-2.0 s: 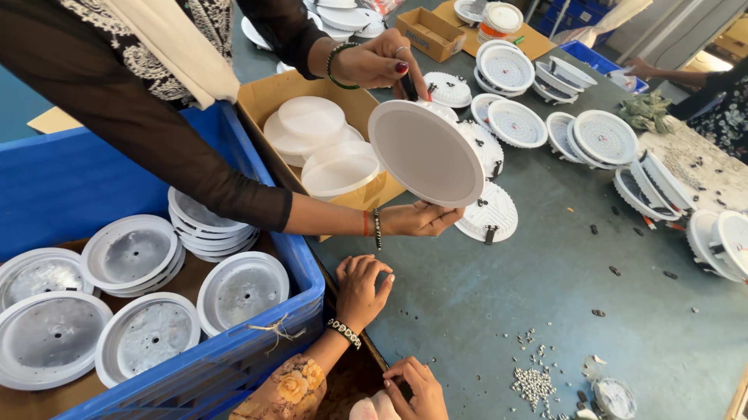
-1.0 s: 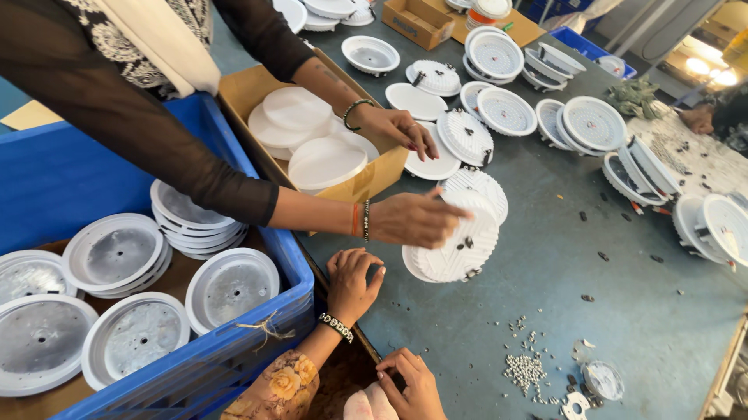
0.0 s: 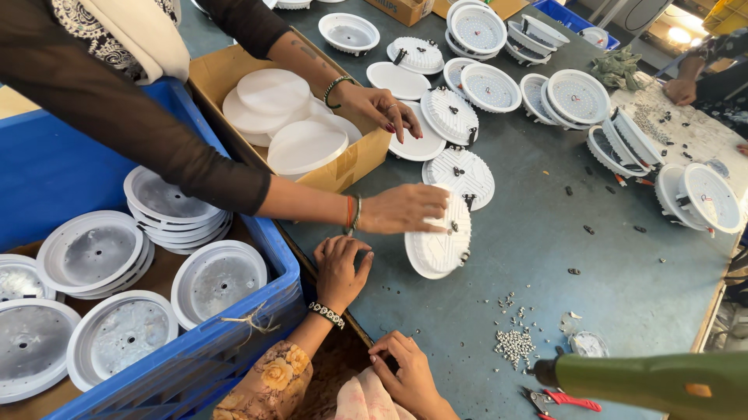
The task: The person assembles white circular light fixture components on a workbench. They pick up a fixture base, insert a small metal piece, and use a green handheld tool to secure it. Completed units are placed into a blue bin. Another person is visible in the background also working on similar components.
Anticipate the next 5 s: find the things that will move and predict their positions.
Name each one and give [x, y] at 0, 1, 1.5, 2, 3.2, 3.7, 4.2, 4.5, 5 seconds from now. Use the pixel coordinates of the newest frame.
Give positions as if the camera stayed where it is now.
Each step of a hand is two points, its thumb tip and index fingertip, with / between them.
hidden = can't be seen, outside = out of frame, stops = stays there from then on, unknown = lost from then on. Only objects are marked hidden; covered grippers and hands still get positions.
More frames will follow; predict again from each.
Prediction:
white round light fixture housing: [439, 233] [439, 233] [439, 233] [432, 248] [453, 321] [485, 271] [512, 280] [498, 271] [474, 264]
left hand: [371, 254]/[366, 249] [370, 255]/[365, 250] [370, 253]/[365, 248] [396, 251]/[387, 232] [466, 312]/[466, 266] [463, 266]/[464, 236] [462, 275]/[463, 243] [447, 243]/[450, 222] [423, 272]/[427, 253]
right hand: [374, 358]/[375, 354] [374, 359]/[374, 353] [374, 359]/[374, 353] [441, 282]/[463, 258] [450, 291]/[472, 244] [456, 270]/[479, 249] [457, 275]/[472, 263] [454, 270]/[485, 252] [473, 289]/[496, 270]

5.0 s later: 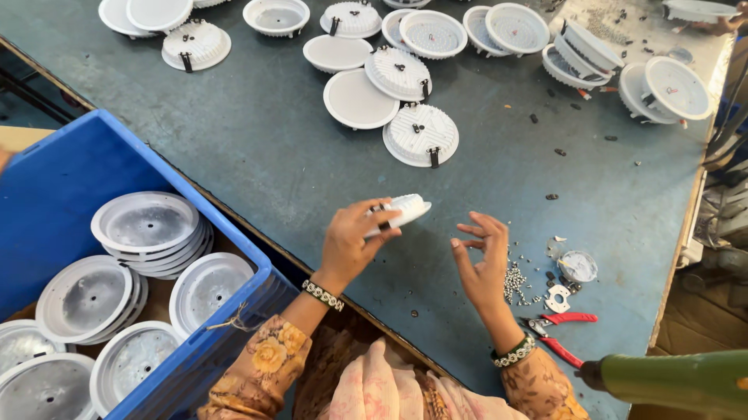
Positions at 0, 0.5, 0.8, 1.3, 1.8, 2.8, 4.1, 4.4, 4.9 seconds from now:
white round light fixture housing: [396, 215] [407, 211] [410, 212] [409, 213] [411, 214] [377, 191] [5, 393] [96, 368] [129, 352]
white diffuser disc: hidden hidden hidden hidden hidden [425, 280] [455, 256] [460, 251] [541, 155]
left hand: [400, 236]/[399, 217] [409, 220]/[407, 201] [412, 222]/[410, 203] [415, 225]/[411, 205] [418, 224]/[416, 206] [329, 178]/[336, 171] [114, 307]/[111, 300] [156, 337]/[138, 324] [120, 305]/[100, 282]
right hand: [454, 240]/[472, 216] [415, 244]/[428, 214] [418, 237]/[432, 213] [421, 228]/[434, 216] [431, 223]/[438, 216] [442, 318]/[442, 313] unknown

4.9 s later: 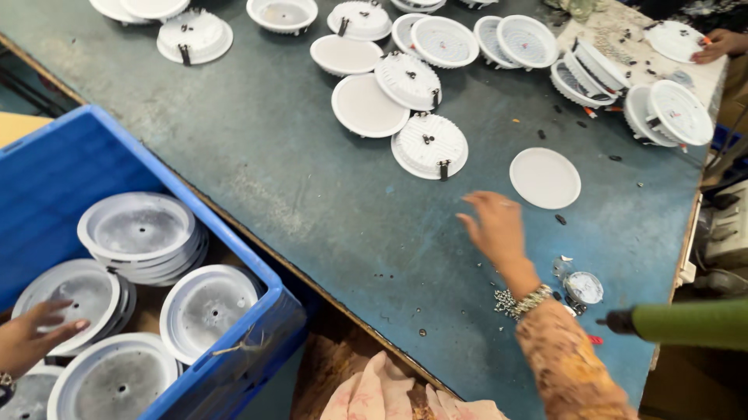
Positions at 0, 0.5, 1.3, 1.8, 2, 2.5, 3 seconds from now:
white ribbed light fixture with black clips: [429, 145] [424, 207] [450, 261] [455, 253] [460, 260] [467, 284] [459, 279]
green electric screwdriver: [687, 323] [687, 323] [687, 323] [687, 323] outside outside [705, 368]
left hand: [105, 311]/[82, 286] [163, 303]/[155, 277] [462, 289]/[461, 261] [466, 235]/[449, 237] [490, 254]/[461, 251] [518, 285]/[481, 279] [524, 280]/[486, 277]
right hand: [463, 215]/[471, 196] [410, 240]/[410, 220] [459, 295]/[473, 254] [630, 275]/[609, 254] outside outside outside/[727, 286]

